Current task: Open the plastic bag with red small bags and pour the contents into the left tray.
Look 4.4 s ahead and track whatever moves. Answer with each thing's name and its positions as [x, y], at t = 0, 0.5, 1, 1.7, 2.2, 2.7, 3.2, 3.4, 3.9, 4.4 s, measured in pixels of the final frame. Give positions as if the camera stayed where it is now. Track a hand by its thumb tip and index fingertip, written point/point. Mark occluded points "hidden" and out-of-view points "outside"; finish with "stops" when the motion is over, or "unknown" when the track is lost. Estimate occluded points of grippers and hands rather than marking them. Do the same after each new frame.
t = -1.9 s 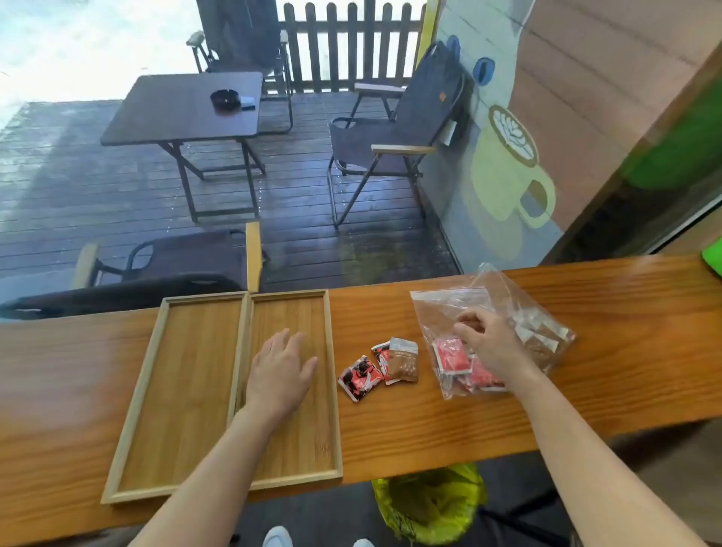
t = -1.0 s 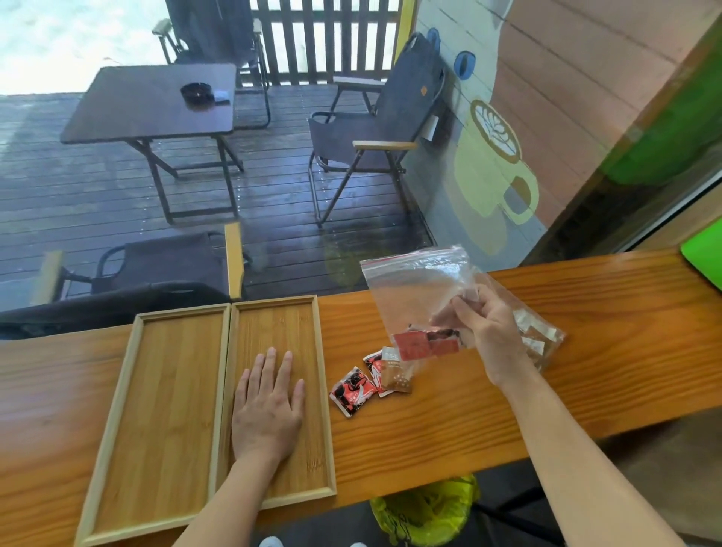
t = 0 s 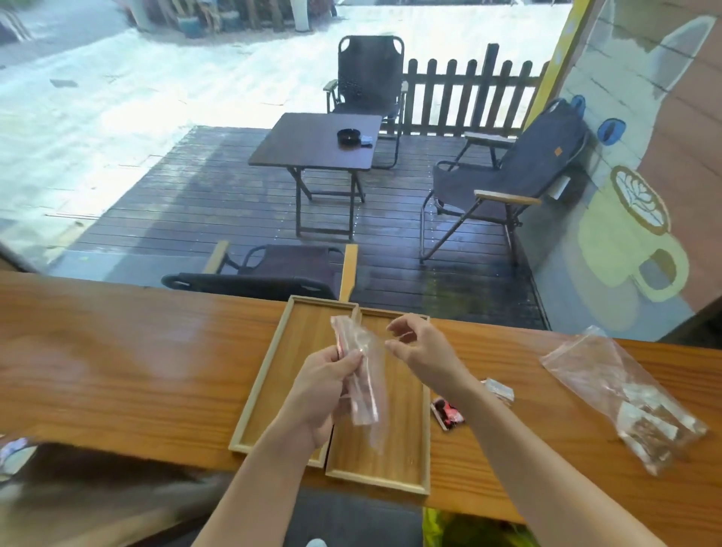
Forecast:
clear zip bag for red packets: [361, 378] [377, 408] [380, 430] [392, 438] [384, 420] [377, 414] [356, 396] [353, 381] [340, 381] [327, 371]
bunch of red packets: [445, 412] [411, 426] [375, 441] [376, 443] [377, 444] [377, 444] [342, 424] [337, 422] [323, 415] [310, 408]
left hand: [362, 351]/[373, 354] [378, 380]/[384, 381] [399, 372]/[393, 388] [404, 393]/[400, 401] [359, 388]/[356, 405] [366, 392]/[359, 430] [335, 367]/[324, 377] [394, 410]/[362, 362] [364, 414]/[355, 381] [322, 395]/[321, 383]
right hand: [383, 338]/[381, 329] [371, 391]/[370, 375] [367, 406]/[367, 388] [392, 403]/[392, 420] [411, 382]/[417, 415] [399, 383]/[403, 402] [388, 401]/[394, 384] [374, 377]/[377, 359] [366, 371]/[360, 343] [338, 381]/[337, 381]

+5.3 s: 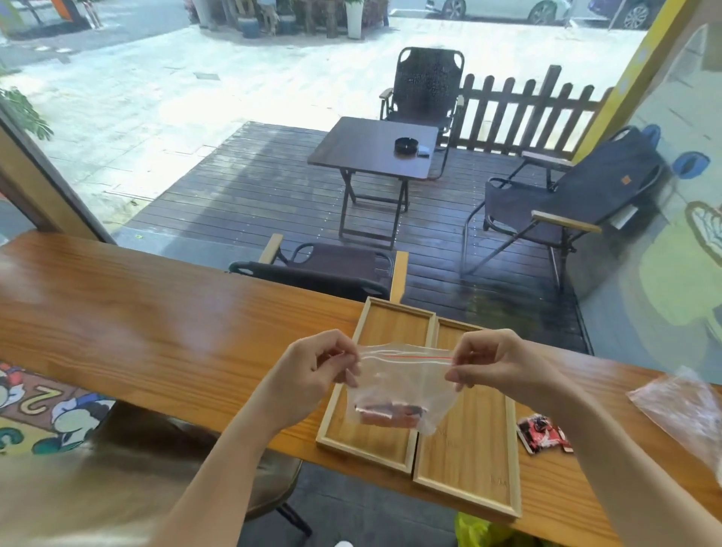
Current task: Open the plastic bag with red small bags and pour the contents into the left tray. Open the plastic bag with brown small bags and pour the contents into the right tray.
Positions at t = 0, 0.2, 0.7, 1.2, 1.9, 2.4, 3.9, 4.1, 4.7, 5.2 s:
clear zip bag for red packets: [400, 389] [383, 390] [384, 382] [387, 373] [386, 391] [394, 401] [601, 439] [649, 478] [662, 484] [662, 484]
clear zip bag for brown packets: [686, 415] [686, 415] [686, 415] [686, 415] [686, 415] [686, 415] [686, 415] [686, 415] [692, 433] [666, 441]
bunch of red packets: [389, 415] [384, 435] [384, 422] [381, 401] [388, 349] [387, 354] stops
bunch of brown packets: outside outside outside outside outside outside outside outside outside [713, 496]
left hand: [352, 355]/[365, 360] [347, 333]/[346, 307] [365, 432]/[359, 390] [349, 394]/[355, 399] [370, 405]/[359, 400] [369, 387]/[369, 395] [511, 384]/[505, 387] [507, 399]/[486, 372] [496, 408]/[477, 373] [502, 410]/[473, 374]
right hand: [442, 379]/[445, 374] [422, 345]/[425, 328] [402, 445]/[411, 416] [410, 420]/[408, 427] [415, 421]/[411, 405] [422, 376]/[417, 391] [645, 430]/[642, 446] [695, 476]/[694, 490] outside [720, 423]/outside

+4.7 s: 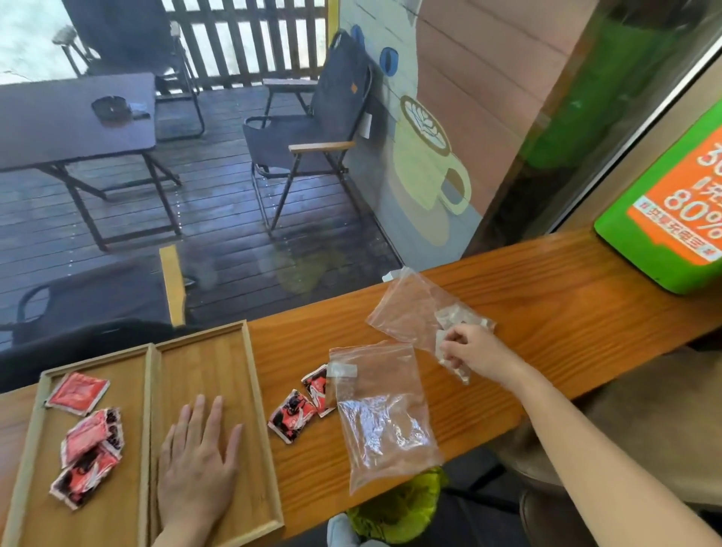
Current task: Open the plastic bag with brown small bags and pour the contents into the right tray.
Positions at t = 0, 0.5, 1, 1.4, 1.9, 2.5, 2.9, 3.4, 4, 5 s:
clear zip bag for brown packets: [426, 318] [426, 323] [430, 267] [281, 329] [203, 435] [214, 438] [217, 434] [204, 422] [206, 422] [207, 465]
bunch of brown packets: [460, 336] [458, 351] [439, 302] [317, 364] [235, 446] [225, 469] [223, 465] hidden hidden [205, 488]
left hand: [241, 421]/[215, 391] [239, 426]/[214, 394] [238, 418]/[212, 388] [199, 413]/[211, 412] [106, 456]/[115, 469] [151, 435]/[165, 446] [158, 438]/[165, 452] [166, 461]/[165, 489] [180, 486]/[169, 510] [99, 468]/[95, 478]
right hand: [440, 340]/[441, 350] [433, 305]/[453, 291] [458, 263]/[455, 275] [289, 312]/[290, 325] [164, 418]/[167, 426] [132, 465]/[153, 439] [174, 446]/[165, 465] [170, 485]/[168, 500] [180, 473]/[177, 494] [185, 444]/[195, 496]

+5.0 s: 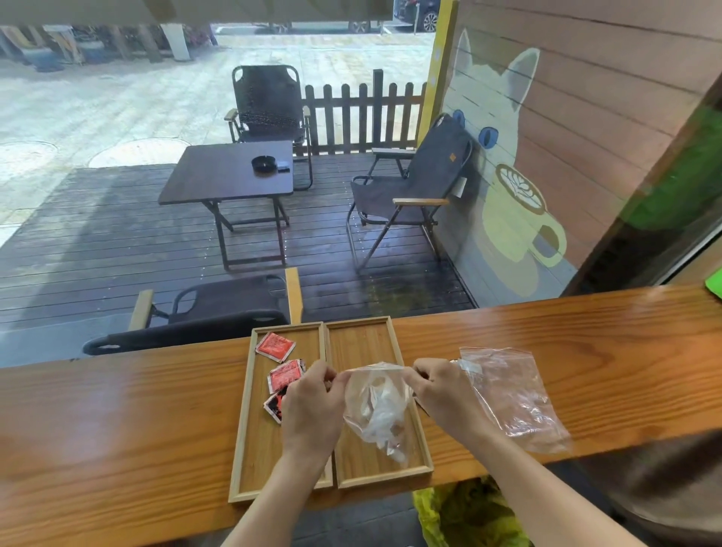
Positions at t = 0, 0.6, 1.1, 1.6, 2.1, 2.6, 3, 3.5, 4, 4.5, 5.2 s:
clear zip bag for brown packets: [378, 408] [385, 404] [374, 403] [367, 405] [375, 406] [373, 406] [372, 389] [374, 419] [379, 401] [410, 356] [508, 382]
bunch of brown packets: [384, 420] [386, 421] [366, 423] [370, 444] [376, 442] [375, 440] [372, 382] [367, 373] stops
left hand: [352, 368]/[347, 375] [361, 423]/[367, 416] [346, 382]/[355, 380] [339, 367]/[328, 329] [361, 469]/[341, 408] [341, 448]/[344, 452] [340, 399]/[343, 402] [345, 421]/[348, 443] [349, 397]/[355, 410] [362, 363]/[365, 370] [397, 390]/[377, 361]
right hand: [400, 366]/[418, 394] [391, 376]/[397, 340] [414, 392]/[419, 390] [384, 369]/[396, 321] [396, 462]/[405, 396] [401, 450]/[399, 443] [405, 392]/[400, 391] [409, 412]/[407, 431] [404, 386]/[409, 396] [429, 376]/[437, 372] [538, 368]/[540, 380]

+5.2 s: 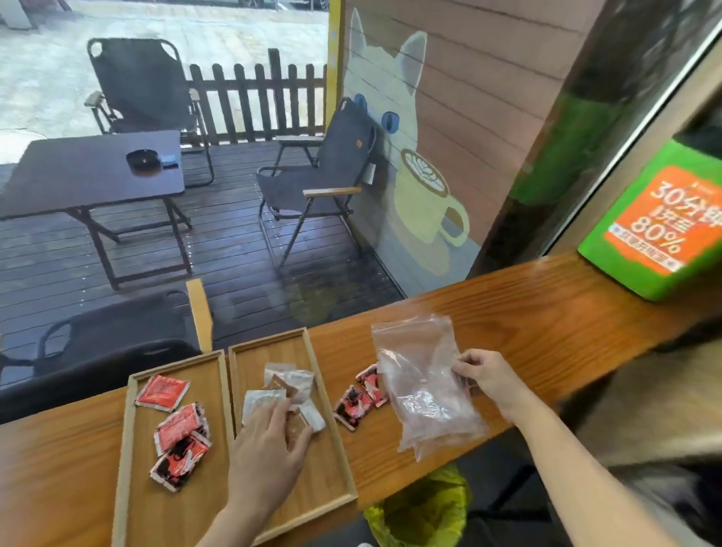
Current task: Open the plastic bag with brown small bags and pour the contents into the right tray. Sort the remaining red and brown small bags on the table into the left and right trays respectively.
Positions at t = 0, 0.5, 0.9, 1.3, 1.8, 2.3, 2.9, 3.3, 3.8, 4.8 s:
clear zip bag for red packets: [423, 395] [430, 401] [473, 383] [480, 378] stops
clear zip bag for brown packets: [426, 381] [434, 397] [482, 376] [484, 363] stops
pair of red and black packets: [361, 398] [361, 398] [361, 398] [361, 398] [361, 398] [374, 377] [382, 391] [366, 376] [176, 464] hidden
single brown and white packet: [390, 378] [390, 378] [390, 378] [390, 378] [390, 380] [409, 353] [453, 353] [435, 349] [326, 392] [300, 448]
left hand: [312, 419]/[288, 389] [315, 435]/[293, 416] [318, 438]/[292, 415] [320, 424]/[297, 403] [365, 394]/[348, 373] [369, 366]/[367, 369] [386, 382]/[363, 367] [368, 366]/[360, 375] [170, 451]/[171, 455] [230, 437]/[207, 422]
right hand: [452, 363]/[454, 376] [457, 391]/[466, 392] [508, 373]/[507, 375] [497, 328]/[498, 321] [385, 385]/[383, 354] [403, 358]/[407, 356] [447, 355]/[455, 356] [426, 353]/[436, 352] [315, 401]/[320, 396] [321, 417]/[328, 390]

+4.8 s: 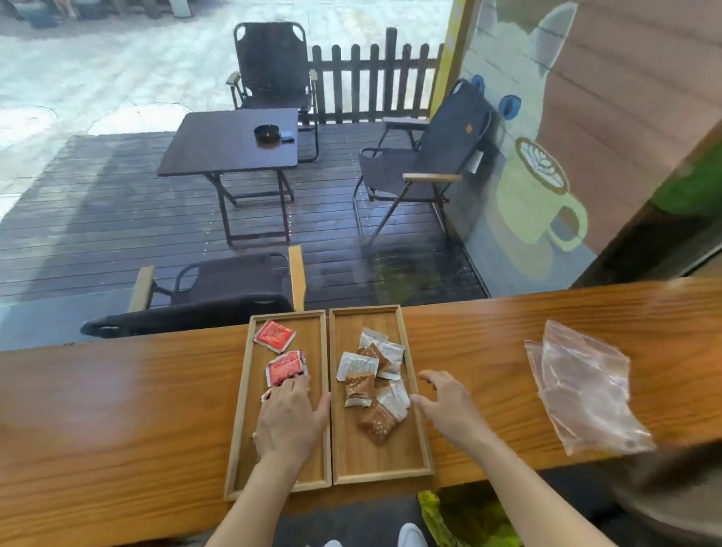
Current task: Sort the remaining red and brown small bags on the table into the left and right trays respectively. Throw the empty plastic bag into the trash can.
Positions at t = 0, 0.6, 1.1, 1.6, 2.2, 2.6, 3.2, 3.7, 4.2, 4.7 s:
clear zip bag for red packets: [581, 395] [581, 395] [581, 395] [581, 395] [568, 416] [596, 440] outside outside [510, 488] [473, 518]
clear zip bag for brown packets: [589, 386] [574, 389] [565, 397] [585, 384] [547, 415] [569, 436] outside outside [499, 482] [468, 516]
left hand: [329, 387]/[310, 369] [503, 373]/[484, 353] [524, 392]/[481, 353] [523, 392]/[480, 356] [522, 393]/[481, 355] [530, 410]/[486, 369] [515, 448]/[493, 399] [554, 471]/[532, 417] [554, 473]/[538, 418] [551, 479]/[547, 423]
right hand: [409, 390]/[417, 368] [627, 396]/[630, 384] [611, 365]/[614, 383] [638, 346]/[639, 351] [580, 398]/[596, 393] [613, 427]/[613, 421] outside outside [521, 501]/[516, 495] [456, 532]/[462, 531]

